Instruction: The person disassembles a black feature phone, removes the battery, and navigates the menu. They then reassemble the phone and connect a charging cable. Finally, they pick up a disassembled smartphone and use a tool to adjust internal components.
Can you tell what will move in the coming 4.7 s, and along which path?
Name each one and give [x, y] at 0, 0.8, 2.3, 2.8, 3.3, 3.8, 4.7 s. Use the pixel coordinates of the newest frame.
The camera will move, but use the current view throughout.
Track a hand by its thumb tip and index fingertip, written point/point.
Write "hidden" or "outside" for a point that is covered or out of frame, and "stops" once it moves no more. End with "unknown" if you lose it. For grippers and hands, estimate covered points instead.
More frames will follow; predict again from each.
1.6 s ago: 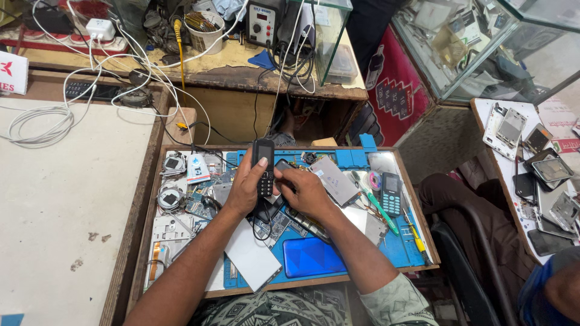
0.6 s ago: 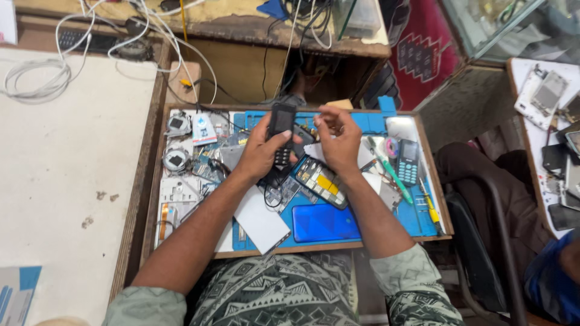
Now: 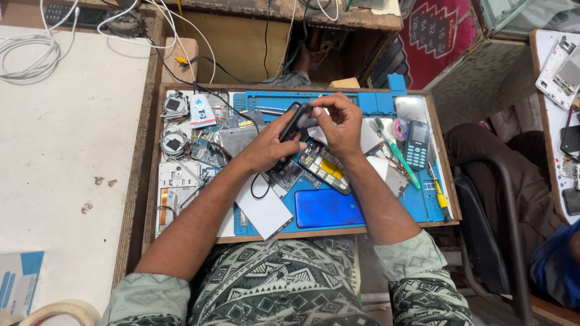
left hand: [303, 147]/[309, 112] [294, 125]/[293, 103] [303, 151]/[298, 106] [304, 152]/[301, 110] [307, 152]/[300, 116] [287, 131]/[296, 113] [295, 126]/[299, 131]
right hand: [315, 111]/[313, 105] [309, 114]/[307, 117] [301, 118]/[302, 124] [314, 108]/[304, 126] [320, 107]/[307, 126] [313, 114]/[308, 120] [304, 113]/[304, 120]

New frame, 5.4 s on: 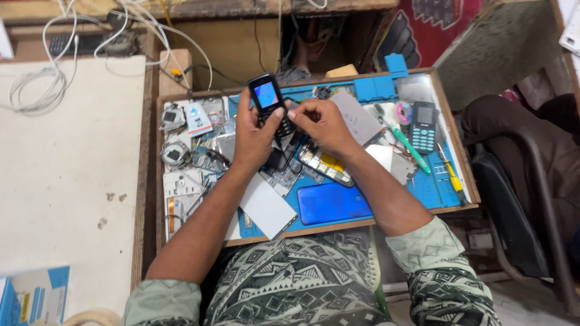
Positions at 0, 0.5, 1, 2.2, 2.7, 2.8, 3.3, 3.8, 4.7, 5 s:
black feature phone: [271, 105] [285, 106] [288, 103] [293, 95] [295, 94] [294, 95] [295, 96] [303, 101] [307, 105] [309, 105]
left hand: [281, 110]/[264, 83] [283, 109]/[279, 83] [281, 111]/[281, 98] [287, 129]/[289, 104] [290, 130]/[291, 105] [289, 130]/[291, 106] [293, 131]/[292, 105] [298, 135]/[295, 111] [299, 137]/[298, 122] [299, 139]/[298, 122]
right hand: [291, 115]/[293, 119] [296, 113]/[294, 112] [296, 111]/[295, 108] [301, 105]/[300, 102] [305, 104]/[301, 102] [304, 105]/[300, 103] [305, 104]/[301, 103] [301, 113]/[297, 102] [305, 116]/[302, 108] [305, 116]/[303, 108]

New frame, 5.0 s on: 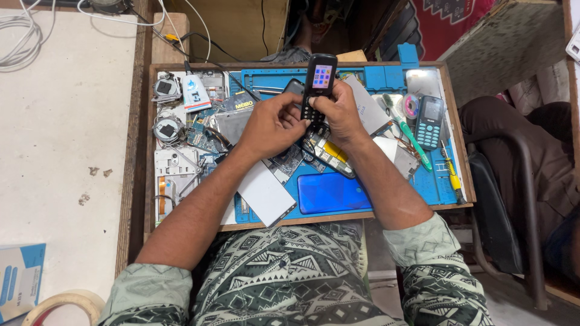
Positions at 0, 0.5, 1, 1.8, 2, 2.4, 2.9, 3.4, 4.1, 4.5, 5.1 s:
black feature phone: [318, 90] [312, 83] [313, 84] [313, 85] [311, 84] [310, 82] [308, 84] [296, 94] [285, 86] stops
left hand: [304, 125]/[305, 106] [305, 120]/[305, 102] [306, 121]/[305, 104] [306, 121]/[305, 105] [303, 119]/[303, 102] [302, 118]/[303, 100] [301, 118]/[301, 102] [303, 130]/[279, 75] [298, 111]/[285, 79] [293, 111]/[270, 78] [298, 111]/[278, 76]
right hand: [313, 101]/[311, 93] [319, 97]/[307, 88] [319, 99]/[308, 91] [320, 99]/[307, 92] [324, 99]/[308, 89] [321, 98]/[309, 91] [323, 99]/[308, 89] [302, 102]/[297, 99] [301, 114]/[294, 100] [296, 125]/[289, 102] [302, 124]/[294, 102]

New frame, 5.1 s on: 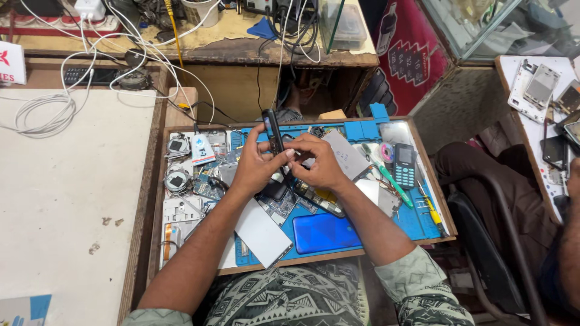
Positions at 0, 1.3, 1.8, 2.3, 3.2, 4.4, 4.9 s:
black feature phone: [274, 134] [271, 131] [267, 133] [266, 132] [257, 137] [255, 144] [255, 130]
black phone back cover: [276, 133] [278, 129] [292, 126] [299, 123] [260, 140] [257, 145] [256, 128]
left hand: [289, 153]/[271, 126] [287, 150]/[269, 117] [281, 141]/[278, 119] [265, 132]/[274, 114] [260, 135]/[275, 122] [250, 130]/[258, 117] [261, 141]/[256, 136]
right hand: [292, 163]/[285, 146] [296, 155]/[290, 138] [297, 141]/[302, 143] [302, 139]/[307, 140] [282, 157]/[285, 150] [280, 163]/[282, 159] [281, 154]/[282, 151]

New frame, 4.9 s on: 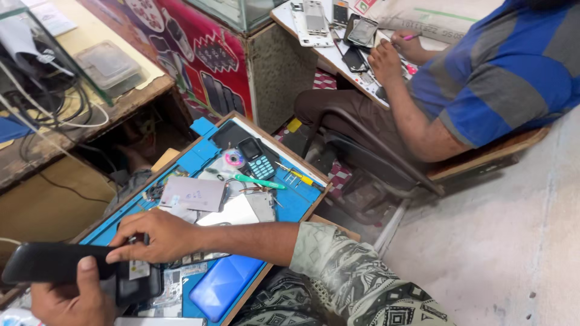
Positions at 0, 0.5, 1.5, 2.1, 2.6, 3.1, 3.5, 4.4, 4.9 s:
black feature phone: [59, 265] [42, 285] outside outside [43, 272] [115, 252] [120, 257] [135, 215] [153, 185]
black phone back cover: [59, 262] [42, 282] outside outside hidden hidden hidden hidden hidden
white display panel: [163, 322] [163, 322] [163, 322] [163, 322] [163, 322] [163, 322] [163, 322] [163, 322] outside
left hand: [82, 266]/[73, 265] [53, 282]/[44, 278] outside outside [82, 270]/[39, 249] [131, 267]/[96, 239] [138, 273]/[93, 238] [100, 290]/[112, 272] [100, 305]/[111, 281]
right hand: [114, 263]/[119, 255] [131, 267]/[120, 263] [124, 285]/[121, 276] [146, 264]/[130, 270] [139, 274]/[132, 274] [140, 229]/[135, 233] [132, 239]/[136, 244] [145, 194]/[141, 205] [169, 166]/[161, 176]

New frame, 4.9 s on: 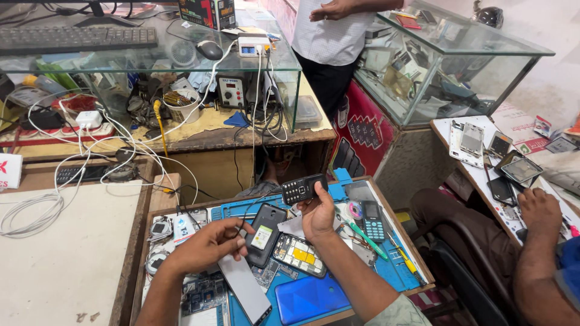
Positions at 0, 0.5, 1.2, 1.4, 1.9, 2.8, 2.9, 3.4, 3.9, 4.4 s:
black feature phone: [304, 189] [303, 190] [299, 189] [284, 196] [265, 208] [271, 206] [271, 207] [258, 216] [271, 205] [275, 203]
black charging cable: [243, 222] [226, 221] [175, 196] [159, 195] [158, 201] [78, 246] stops
white display panel: [245, 288] [248, 279] [250, 275] stops
left hand: [245, 241]/[254, 232] [230, 246]/[232, 230] [171, 201]/[174, 195] [140, 205]/[142, 196] [144, 227]/[146, 191] [237, 226]/[230, 224] [237, 224]/[229, 225] [224, 216]/[206, 232] [222, 216]/[213, 226] [213, 210]/[208, 225]
right hand: [320, 183]/[311, 186] [319, 183]/[311, 187] [313, 182]/[304, 185] [296, 189]/[288, 193] [275, 202]/[270, 209] [283, 199]/[277, 206] [283, 200]/[279, 205] [271, 210]/[270, 216] [284, 198]/[281, 206] [288, 196]/[284, 204]

